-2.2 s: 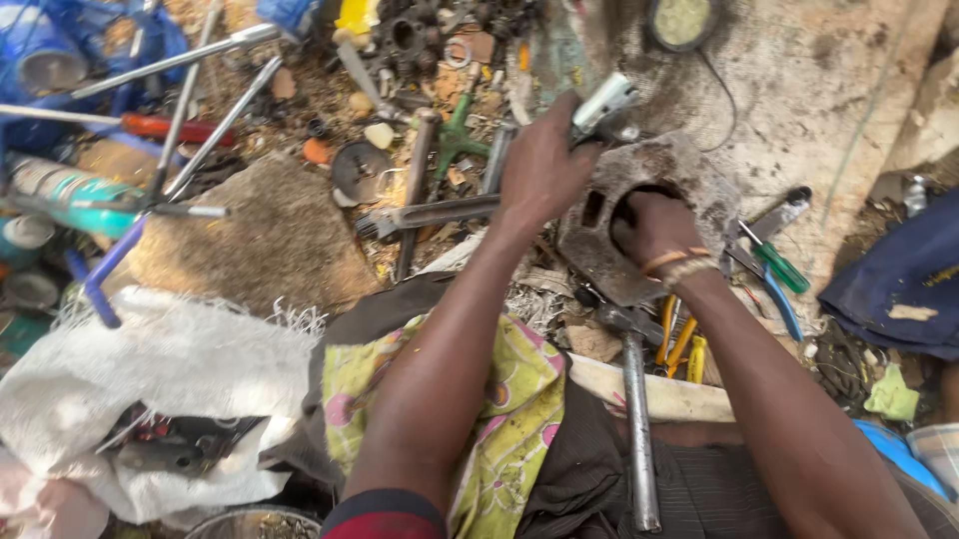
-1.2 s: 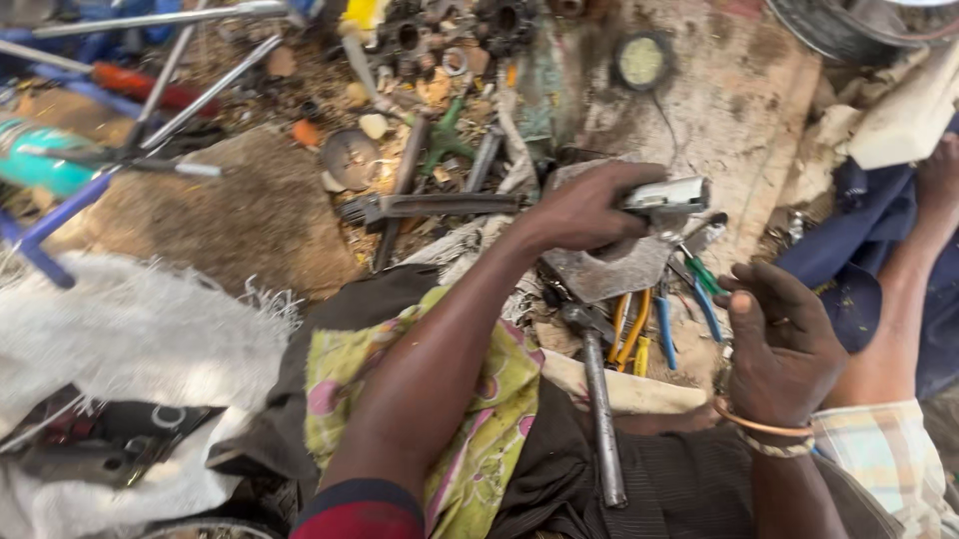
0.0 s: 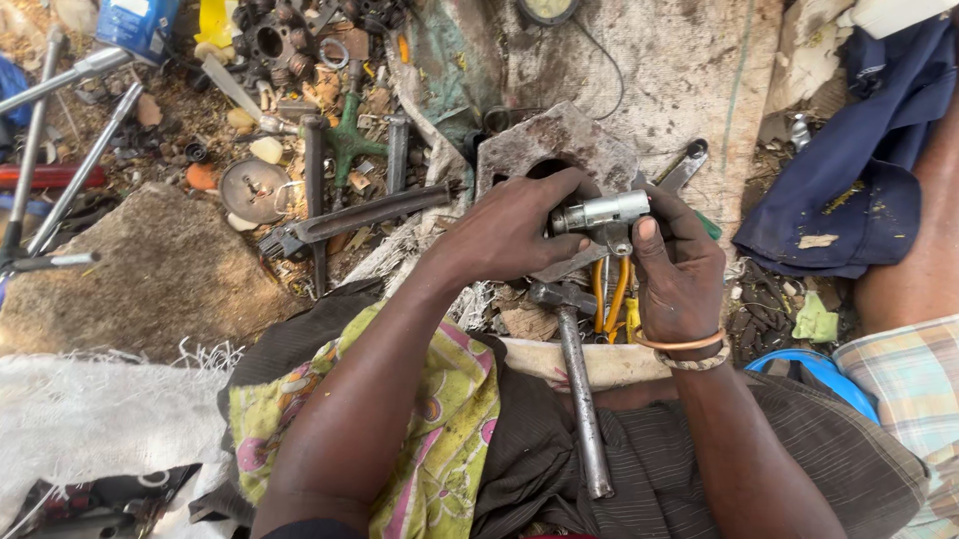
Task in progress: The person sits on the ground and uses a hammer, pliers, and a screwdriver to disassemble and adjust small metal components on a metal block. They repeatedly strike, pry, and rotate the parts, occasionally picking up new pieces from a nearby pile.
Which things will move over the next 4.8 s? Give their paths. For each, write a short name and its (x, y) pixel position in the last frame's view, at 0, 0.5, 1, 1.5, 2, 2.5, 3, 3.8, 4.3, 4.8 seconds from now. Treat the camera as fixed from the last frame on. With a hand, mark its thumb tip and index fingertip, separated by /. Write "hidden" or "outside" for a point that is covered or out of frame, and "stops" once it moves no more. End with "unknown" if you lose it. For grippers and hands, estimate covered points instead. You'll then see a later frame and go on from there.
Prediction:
silver metal lock housing: (602, 213) (511, 197) (480, 196) (489, 223) stops
steel-handled hammer: (577, 374) (577, 374) (577, 374) (577, 374) (577, 380) (595, 368) (606, 392) (724, 295) (581, 392) (588, 361)
short steel chisel: (397, 153) (396, 147) (396, 141) (395, 134) (400, 125) (491, 156) (531, 174) (517, 181) (461, 203) (403, 175)
left hand: (578, 251)/(580, 205) (405, 129)/(396, 128) (386, 116)/(365, 116) (392, 162)/(384, 154) (414, 146)/(390, 132) (507, 182)/(489, 136) (528, 205)/(519, 169) (507, 195)/(501, 184) (424, 182)/(438, 157) (452, 205)/(462, 186)
right hand: (640, 226)/(642, 191) (507, 218)/(523, 169) (458, 243)/(498, 167) (536, 323)/(557, 283) (551, 394)/(583, 330) (583, 354)/(574, 361) (586, 370)/(584, 352) (668, 331)/(668, 300) (565, 374)/(555, 366) (568, 350)/(570, 353)

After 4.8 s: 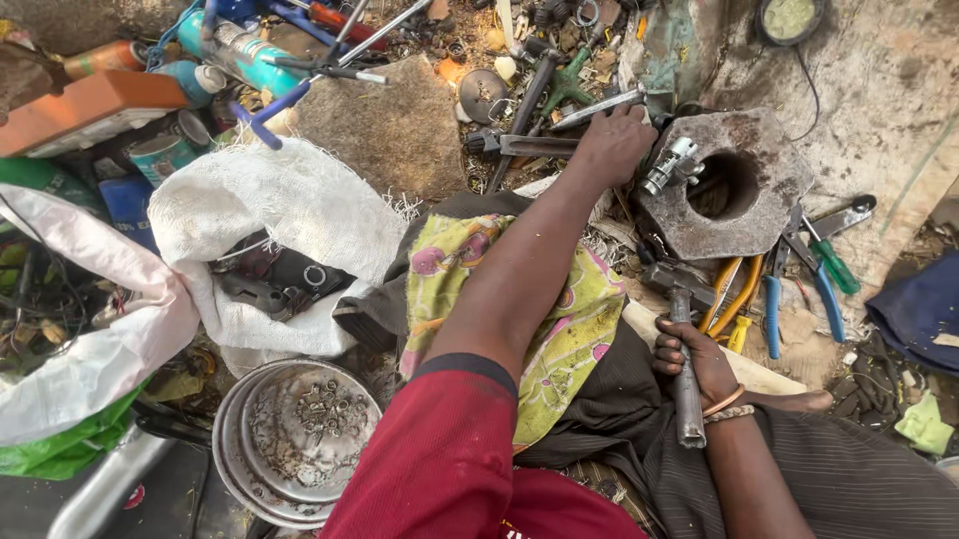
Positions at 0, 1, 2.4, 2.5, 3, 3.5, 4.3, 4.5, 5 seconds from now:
silver metal lock housing: (670, 165) (670, 165) (670, 165) (670, 165) (671, 169) (659, 159) (664, 172) (664, 173) (690, 168)
left hand: (625, 153)/(639, 141) (578, 194)/(563, 159) (205, 329)/(201, 329) (190, 336)/(190, 345) (653, 200)/(625, 177) (663, 181)/(638, 167) (645, 198)/(676, 137) (653, 211)/(671, 147) (705, 120)/(709, 146)
right hand: (669, 325)/(670, 330) (661, 326)/(649, 328) (684, 313)/(668, 317) (682, 313)/(666, 317) (662, 320)/(653, 325) stops

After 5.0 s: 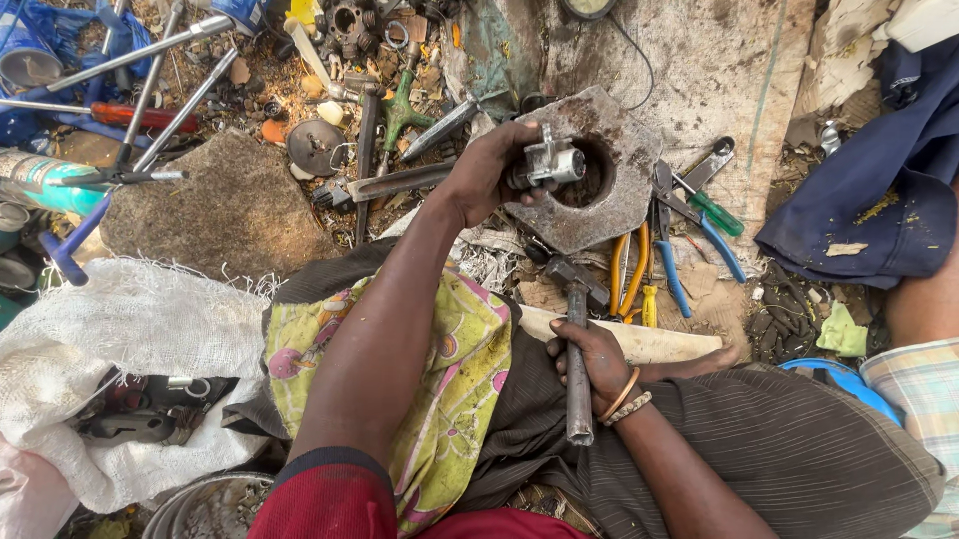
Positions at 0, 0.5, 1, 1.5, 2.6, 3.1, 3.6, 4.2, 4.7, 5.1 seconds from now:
silver metal lock housing: (550, 163) (551, 158) (545, 165) (549, 173) (642, 285) (637, 278) (622, 254) (623, 284) (531, 162) (530, 165)
steel-handled hammer: (577, 344) (575, 342) (574, 343) (581, 350) (561, 361) stops
left hand: (530, 124)/(547, 146) (551, 125)/(549, 143) (537, 199)/(557, 142) (528, 211)/(540, 130) (607, 316)/(659, 209) (601, 310)/(651, 196) (596, 311)/(628, 171) (610, 310)/(649, 189) (458, 174)/(476, 112) (509, 185)/(529, 116)
right hand: (556, 323)/(555, 334) (557, 323)/(554, 330) (559, 323)/(557, 330) (571, 320)/(565, 328) (673, 279)/(659, 257) (654, 271)/(650, 246) (672, 267)/(648, 271) (631, 275)/(623, 255) (530, 160)/(544, 160) (515, 181)/(540, 166)

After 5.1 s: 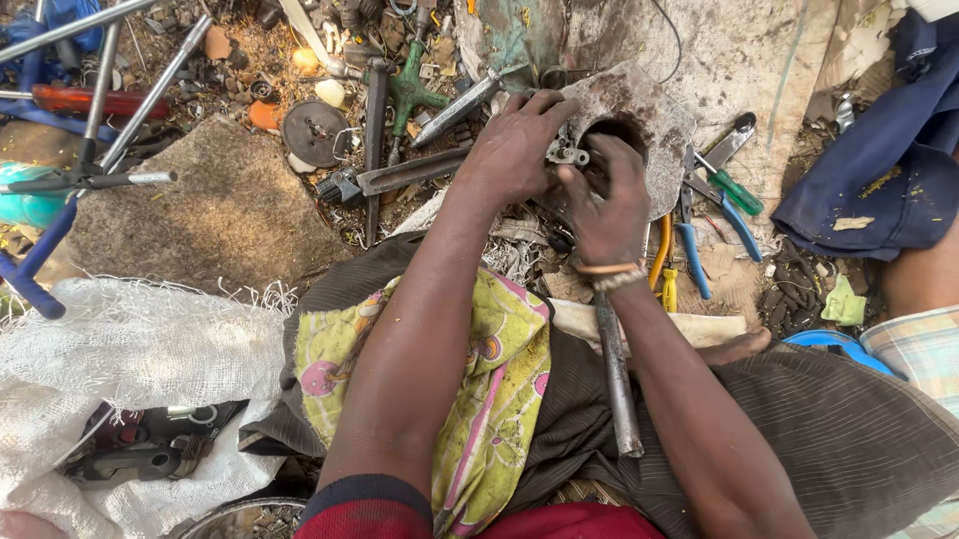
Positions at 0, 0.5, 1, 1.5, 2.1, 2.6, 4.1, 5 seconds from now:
silver metal lock housing: (563, 148) (562, 157) (565, 150) (569, 150) (571, 148) (570, 146) (569, 143) (552, 84)
steel-handled hammer: (613, 352) (631, 337) (728, 315) (681, 209) (856, 256) (870, 294) (871, 289) (647, 315)
left hand: (550, 173)/(575, 97) (557, 204)/(563, 98) (558, 197)/(570, 90) (555, 185)/(562, 72) (553, 177)/(560, 70) (556, 183)/(557, 74) (555, 181)/(545, 73) (534, 72)/(563, 75)
right hand: (571, 172)/(595, 154) (609, 316)/(604, 316) (684, 330)/(749, 282) (659, 238)/(700, 193) (785, 256)/(807, 233) (852, 259)/(891, 226) (758, 241)/(796, 214) (624, 294)/(642, 288)

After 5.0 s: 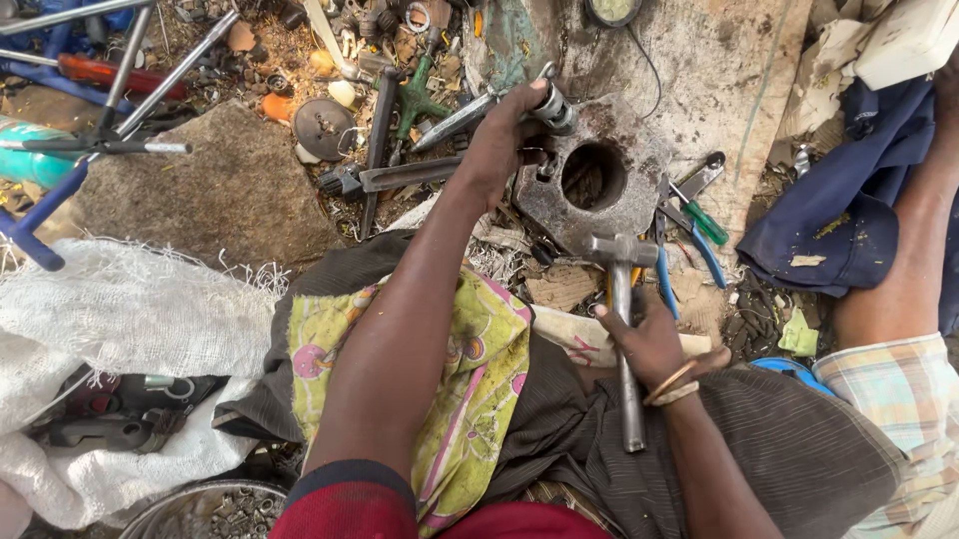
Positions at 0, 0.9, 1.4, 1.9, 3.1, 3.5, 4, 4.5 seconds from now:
silver metal lock housing: (550, 105) (522, 82) (575, 104) (647, 218) (629, 215) (635, 225) (636, 224) (643, 217)
steel-handled hammer: (623, 326) (615, 343) (611, 351) stops
small silver lock barrel: hidden (557, 199) (120, 420) stops
left hand: (535, 92)/(561, 99) (516, 63)/(510, 60) (528, 71)/(579, 90) (607, 173)/(646, 204) (617, 206)/(601, 211) (617, 255)/(659, 177) (628, 247)/(662, 178) (624, 242)/(648, 166)
right hand: (603, 307)/(619, 303) (461, 252)/(465, 245) (613, 272)/(628, 254) (641, 255)/(689, 213) (656, 246)/(637, 242) (641, 257)/(670, 220) (635, 238)/(647, 202) (636, 239)/(642, 200)

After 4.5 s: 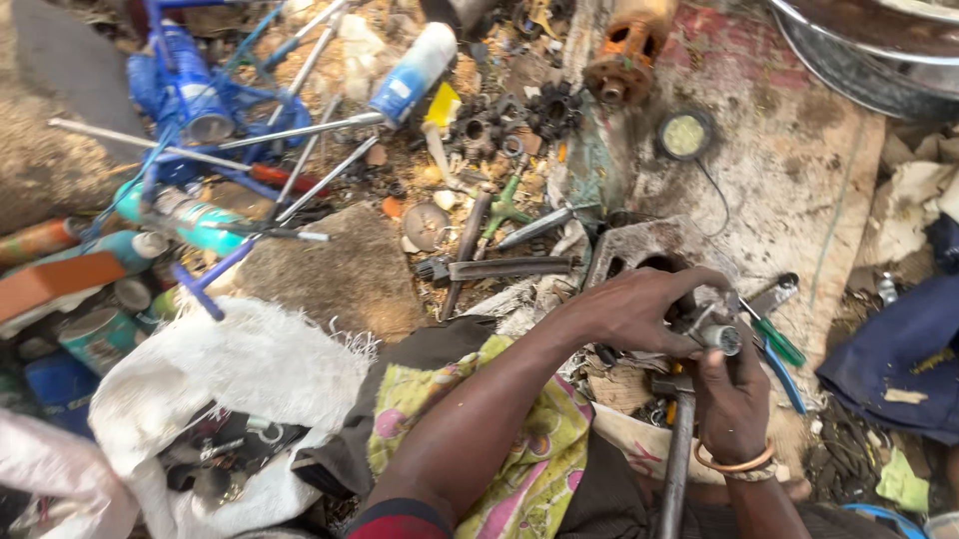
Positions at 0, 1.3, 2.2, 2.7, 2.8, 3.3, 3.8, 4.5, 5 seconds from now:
round black LED lamp with wire: (685, 135) (685, 135) (689, 136) (686, 189) (658, 243) (615, 336) (708, 411) (848, 523) (707, 432)
blue-handled snips: (766, 352) (766, 352) (766, 352) (745, 365) (728, 360) (730, 333) outside (813, 365) (792, 375)
left hand: (694, 354)/(719, 283) (484, 138)/(479, 132) (664, 164)/(705, 110) (671, 206)/(677, 153) (653, 238)/(651, 198) (613, 320)/(611, 280) (696, 402)/(704, 346) (824, 508)/(860, 477) (684, 341)/(727, 368)
right hand: (707, 351)/(713, 313) (724, 482)/(715, 440) (683, 458)/(688, 441) (802, 385)/(808, 375) (781, 393)/(794, 381) (749, 386)/(753, 390) outside (851, 493)/(832, 401) (834, 488)/(917, 433)

